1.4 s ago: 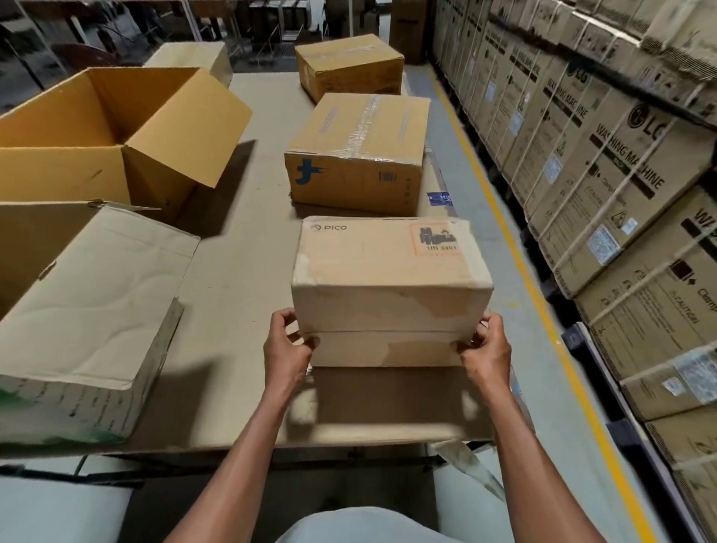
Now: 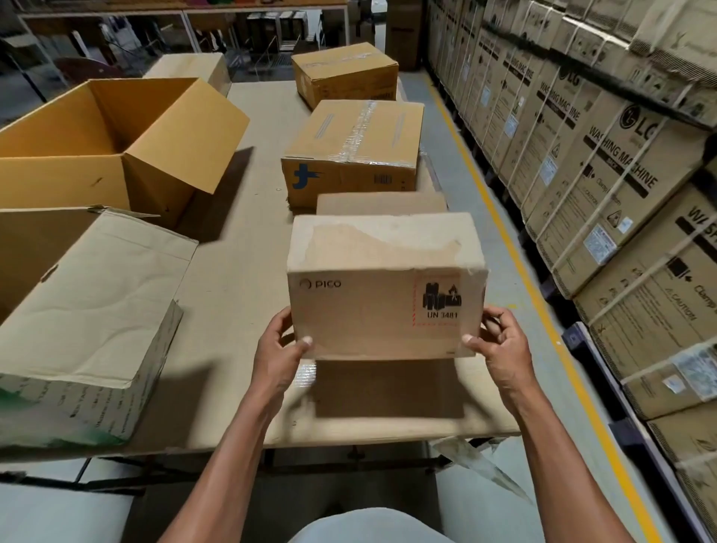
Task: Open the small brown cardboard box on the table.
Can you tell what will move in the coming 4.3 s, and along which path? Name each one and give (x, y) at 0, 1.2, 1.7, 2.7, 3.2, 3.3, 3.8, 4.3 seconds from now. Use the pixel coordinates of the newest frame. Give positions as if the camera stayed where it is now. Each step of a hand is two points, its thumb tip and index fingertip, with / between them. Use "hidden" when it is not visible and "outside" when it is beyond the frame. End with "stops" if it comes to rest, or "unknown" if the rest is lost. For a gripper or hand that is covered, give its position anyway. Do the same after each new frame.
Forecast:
small brown Pico cardboard box: (387, 282) (388, 314) stops
left hand: (308, 344)/(299, 306) (250, 310)/(297, 331) (372, 382)/(371, 363) (365, 306)/(336, 255) (345, 384)/(327, 317) (345, 382)/(326, 316) (345, 377)/(322, 312) (347, 379)/(320, 306)
right hand: (466, 343)/(475, 312) (504, 307)/(477, 317) (410, 379)/(414, 340) (412, 379)/(416, 342) (412, 377)/(413, 343) (412, 376)/(412, 344) (344, 335)/(364, 303) (419, 346)/(452, 288)

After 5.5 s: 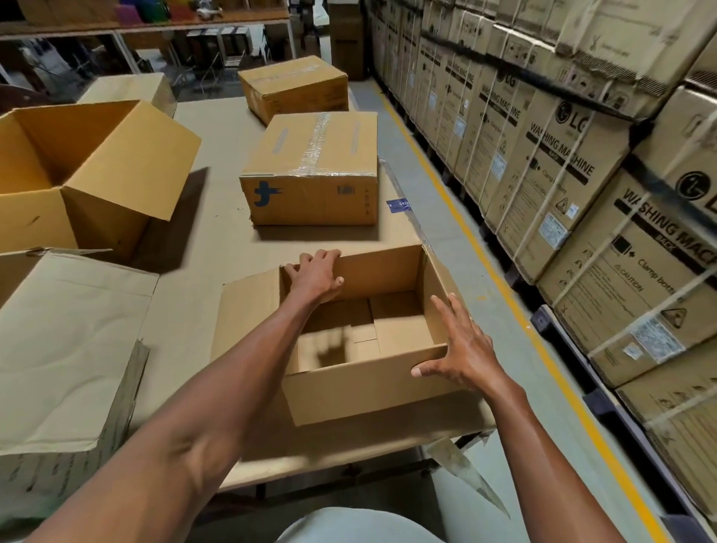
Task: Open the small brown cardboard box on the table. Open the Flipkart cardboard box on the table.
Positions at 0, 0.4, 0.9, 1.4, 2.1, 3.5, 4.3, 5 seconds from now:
small brown Pico cardboard box: (367, 327) (363, 330) (395, 192) stops
Flipkart cardboard box: (311, 166) (311, 166) (311, 166) (311, 166) (311, 166) (311, 166) (323, 167) (295, 134)
left hand: (343, 279)/(338, 251) (353, 283)/(339, 254) (416, 294)/(404, 263) (620, 326)/(612, 311) (617, 255)/(613, 249) (378, 141)/(372, 133) (339, 151)/(332, 161) (348, 156)/(333, 167)
right hand: (410, 370)/(436, 295) (412, 374)/(434, 297) (460, 343)/(486, 303) (660, 346)/(642, 328) (654, 245)/(644, 240) (405, 108)/(396, 105) (349, 113)/(346, 120) (347, 110)/(332, 98)

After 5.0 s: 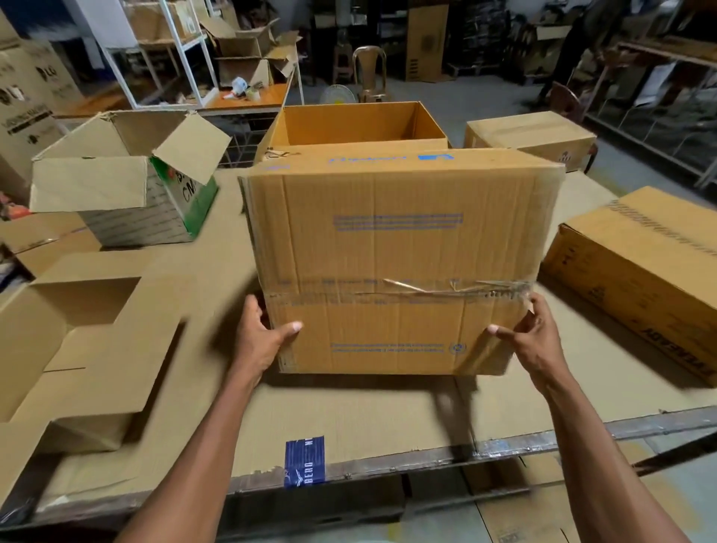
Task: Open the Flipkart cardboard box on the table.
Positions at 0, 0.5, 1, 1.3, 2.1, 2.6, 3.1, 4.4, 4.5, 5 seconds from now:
Flipkart cardboard box: (398, 266) (401, 270) (400, 273) (400, 271) (388, 315) (388, 317) (391, 321) (391, 336) stops
left hand: (302, 328)/(271, 308) (309, 322)/(287, 315) (276, 210)/(283, 227) (274, 233)/(276, 227) (290, 390)/(265, 367) (241, 363)/(246, 340) (268, 304)/(254, 288) (355, 368)/(363, 360) (383, 348)/(387, 330) (424, 320)/(395, 311)
right hand: (488, 331)/(510, 299) (499, 331)/(514, 306) (543, 204)/(527, 223) (548, 220)/(534, 233) (505, 386)/(509, 358) (539, 347)/(527, 332) (523, 297)/(522, 284) (450, 403)/(441, 368) stops

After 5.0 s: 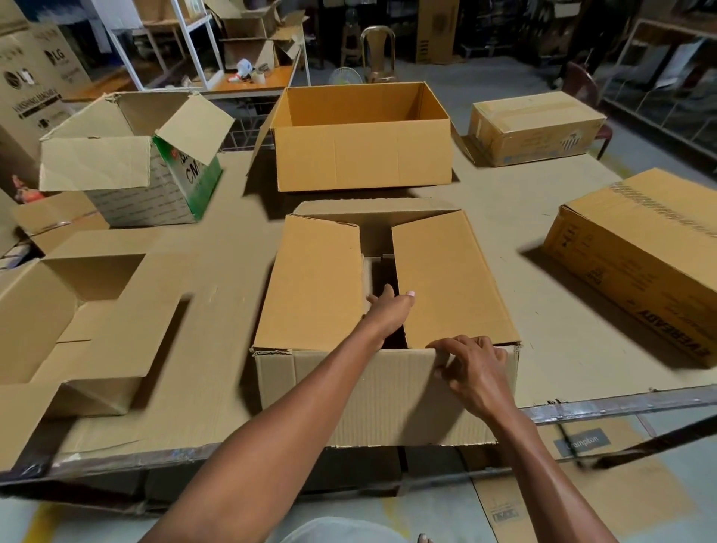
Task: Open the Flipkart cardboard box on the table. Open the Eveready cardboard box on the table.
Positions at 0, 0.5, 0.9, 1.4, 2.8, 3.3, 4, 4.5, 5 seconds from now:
Flipkart cardboard box: (385, 313) (389, 315) (386, 315) (387, 316) (379, 317) (378, 320) (376, 318) (379, 314) (344, 297)
left hand: (415, 295)/(389, 287) (349, 246)/(314, 206) (293, 303)/(269, 270) (269, 330)/(272, 289) (265, 333)/(275, 291) (316, 270)/(305, 243) (328, 244)/(331, 220) (377, 275)/(374, 252) (516, 384)/(535, 361)
right hand: (439, 371)/(431, 344) (438, 370)/(431, 346) (443, 372)/(430, 348) (364, 325)/(366, 310) (492, 318)/(492, 288) (494, 325)/(489, 291) (496, 328)/(489, 293) (494, 330)/(496, 315) (575, 410)/(587, 385)

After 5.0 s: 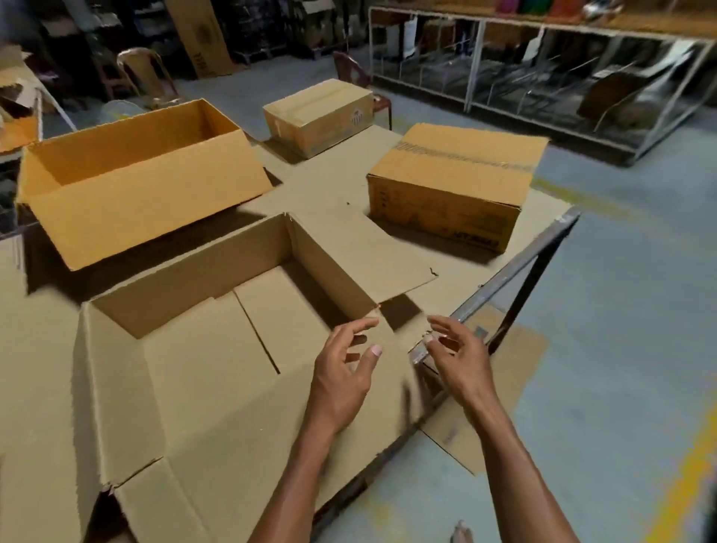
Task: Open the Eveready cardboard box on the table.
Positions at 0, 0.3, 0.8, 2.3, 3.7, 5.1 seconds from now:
orange Eveready cardboard box: (455, 186) (455, 186) (455, 186) (458, 191) (435, 146) (455, 117)
left hand: (376, 346)/(380, 320) (508, 323)/(511, 305) (526, 251)/(528, 237) (464, 180)/(444, 185) (461, 174)/(430, 167) (476, 140)/(446, 126)
right hand: (429, 338)/(428, 314) (540, 322)/(537, 301) (584, 244)/(581, 230) (495, 135)/(502, 139) (526, 147)/(518, 133) (544, 95)/(540, 75)

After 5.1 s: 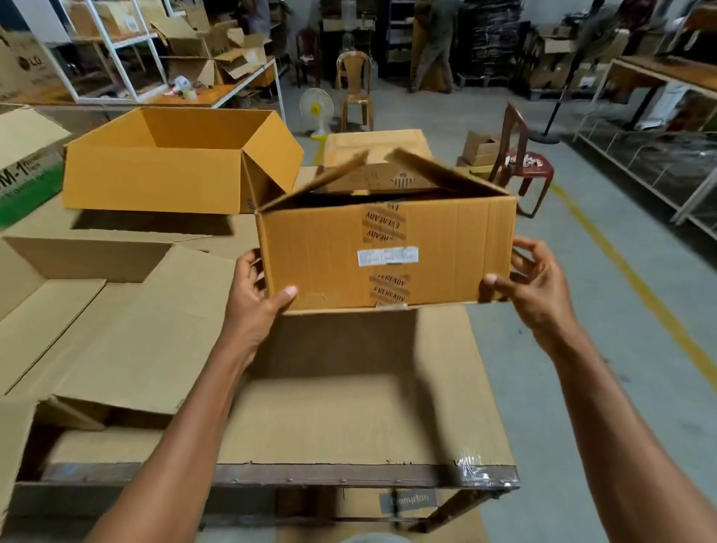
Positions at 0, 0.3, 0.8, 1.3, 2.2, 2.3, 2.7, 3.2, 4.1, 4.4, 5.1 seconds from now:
orange Eveready cardboard box: (387, 237) (381, 294) (387, 318) stops
left hand: (297, 287)/(265, 249) (302, 367)/(275, 329) (308, 401)/(288, 362) (400, 295)/(400, 275) (332, 256)/(291, 236) (313, 278)/(275, 260) (295, 330)/(280, 300) (293, 328)/(281, 300) (293, 327)/(280, 300) (293, 326)/(281, 299) (353, 308)/(348, 299)
right hand: (485, 278)/(508, 243) (473, 362)/(492, 333) (484, 398)/(488, 378) (440, 357)/(441, 343) (439, 357)/(443, 344) (438, 355)/(442, 344) (435, 353)/(439, 342) (322, 349)/(342, 327) (474, 331)/(478, 293) (478, 331)/(481, 293) (480, 317)/(483, 294)

